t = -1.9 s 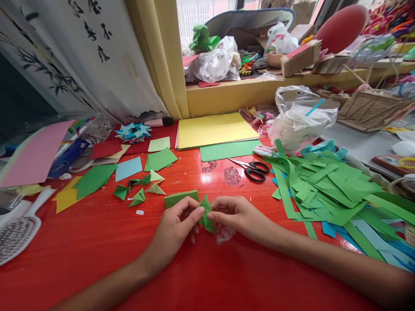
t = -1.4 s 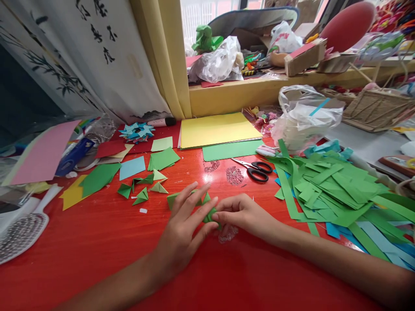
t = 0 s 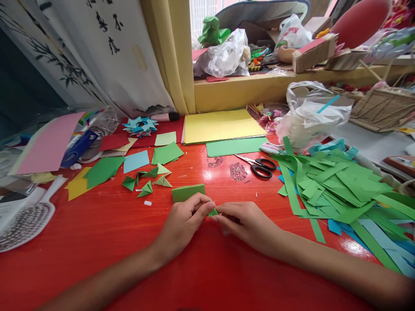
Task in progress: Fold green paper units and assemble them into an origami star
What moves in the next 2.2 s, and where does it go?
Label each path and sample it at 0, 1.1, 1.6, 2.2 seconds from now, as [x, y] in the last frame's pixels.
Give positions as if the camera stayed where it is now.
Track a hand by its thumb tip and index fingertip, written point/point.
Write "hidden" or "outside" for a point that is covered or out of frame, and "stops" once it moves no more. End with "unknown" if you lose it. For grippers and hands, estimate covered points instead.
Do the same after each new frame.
small green folded paper unit: [213, 213] [217, 201] [217, 222] [214, 209]
left hand: [214, 203]/[213, 212] [207, 201]/[208, 205] [214, 218]/[213, 231] [216, 211]/[208, 220]
right hand: [215, 217]/[222, 230] [226, 200]/[232, 217] [225, 225]/[227, 234] [224, 217]/[228, 227]

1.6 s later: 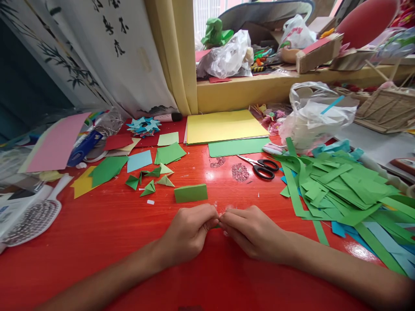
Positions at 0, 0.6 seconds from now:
small green folded paper unit: [218, 222] [216, 209]
left hand: [215, 218]/[214, 230] [218, 211]/[209, 220]

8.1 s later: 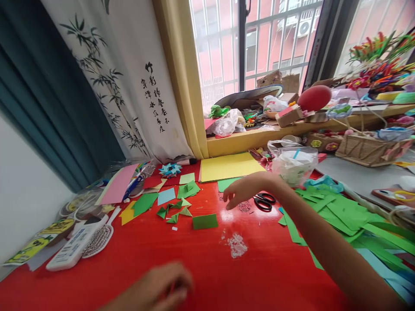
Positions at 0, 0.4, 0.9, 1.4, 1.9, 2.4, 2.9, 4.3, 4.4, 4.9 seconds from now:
green folded paper sheet: [205, 222] [212, 221] [205, 212] [209, 218] [216, 225] [218, 229] [219, 230] [215, 236] [214, 234] [220, 218]
right hand: [232, 208]/[230, 205] [230, 222]/[228, 223] [208, 220]/[207, 219] [213, 211]/[209, 215] [216, 209]/[213, 214] [215, 211]/[214, 216] [215, 213]/[214, 217] [213, 226]/[207, 212] [213, 227]/[207, 209] [219, 213]/[217, 198]

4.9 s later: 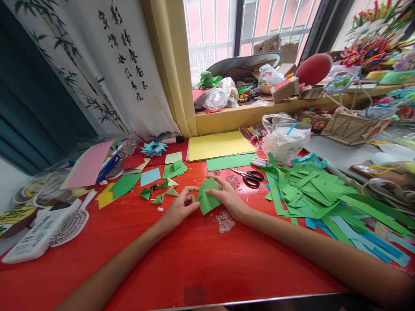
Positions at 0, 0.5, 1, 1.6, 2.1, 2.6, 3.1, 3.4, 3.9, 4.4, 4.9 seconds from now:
green folded paper sheet: [209, 196] [206, 198] [203, 201] [202, 204] [202, 205] [204, 212] [207, 199] [207, 209] [208, 208] [207, 208] [205, 206]
left hand: [201, 202]/[200, 192] [198, 194]/[197, 196] [196, 194]/[194, 200] [197, 195]/[192, 204] [197, 195]/[189, 205] [199, 196]/[195, 204] [198, 196]/[193, 202] [198, 197]/[195, 202] [198, 196]/[196, 200] [198, 197]/[197, 196] [197, 196]/[196, 194]
right hand: [208, 191]/[206, 177] [204, 193]/[203, 192] [203, 191]/[201, 197] [202, 195]/[198, 201] [200, 199]/[198, 204] [200, 206]/[201, 209] [203, 193]/[202, 196] [202, 202]/[200, 202] [208, 196]/[198, 195] [208, 194]/[198, 195] [209, 194]/[199, 189]

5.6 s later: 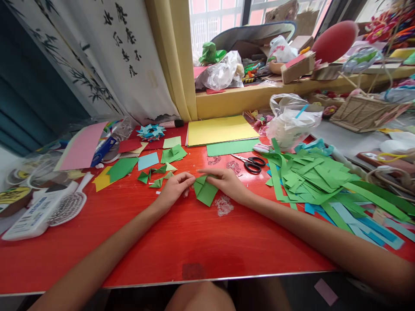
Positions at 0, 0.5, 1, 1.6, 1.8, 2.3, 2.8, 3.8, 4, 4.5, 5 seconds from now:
green folded paper sheet: [206, 190] [200, 166] [203, 170] [198, 171] [198, 171] [197, 173] [197, 173] [194, 169] [193, 174] [199, 185] [202, 192]
left hand: [195, 177]/[195, 183] [192, 176]/[188, 181] [196, 180]/[193, 168] [194, 180]/[192, 181] [195, 180]/[193, 182] [195, 181]/[193, 182] [196, 182]/[194, 182] [194, 179]/[193, 174] [186, 172]/[182, 165] [190, 183]/[193, 181] [194, 191]/[202, 184]
right hand: [207, 177]/[198, 172] [204, 178]/[203, 186] [202, 179]/[205, 187] [200, 180]/[197, 183] [200, 181]/[197, 184] [199, 183]/[196, 186] [197, 187]/[196, 188] [206, 175]/[204, 170] [206, 176]/[201, 174] [203, 177]/[201, 183] [204, 177]/[200, 182]

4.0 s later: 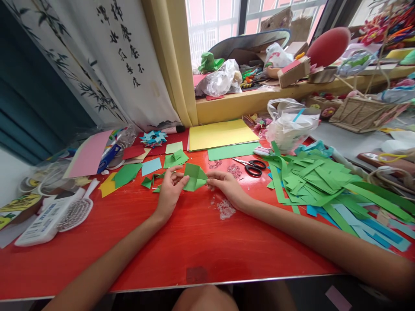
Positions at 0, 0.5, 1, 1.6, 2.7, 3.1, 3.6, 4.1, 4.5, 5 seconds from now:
green folded paper sheet: [195, 178] [201, 189] [204, 195] [205, 194] [200, 190] [208, 187] [203, 180] [202, 179] [202, 185] [199, 180]
left hand: [188, 177]/[184, 169] [192, 187]/[195, 185] [196, 195]/[204, 187] [196, 195]/[202, 191] [192, 180]/[194, 176] [199, 185]/[197, 183] [198, 184]/[195, 183] [192, 180]/[196, 180] [196, 182]/[195, 180] [197, 182]/[194, 183]
right hand: [207, 180]/[203, 178] [204, 181]/[203, 187] [206, 181]/[202, 186] [205, 180]/[202, 186] [207, 173]/[201, 180] [206, 177]/[204, 184] [202, 186]/[203, 187] [207, 181]/[205, 174] [206, 182]/[203, 175] [202, 181]/[204, 186]

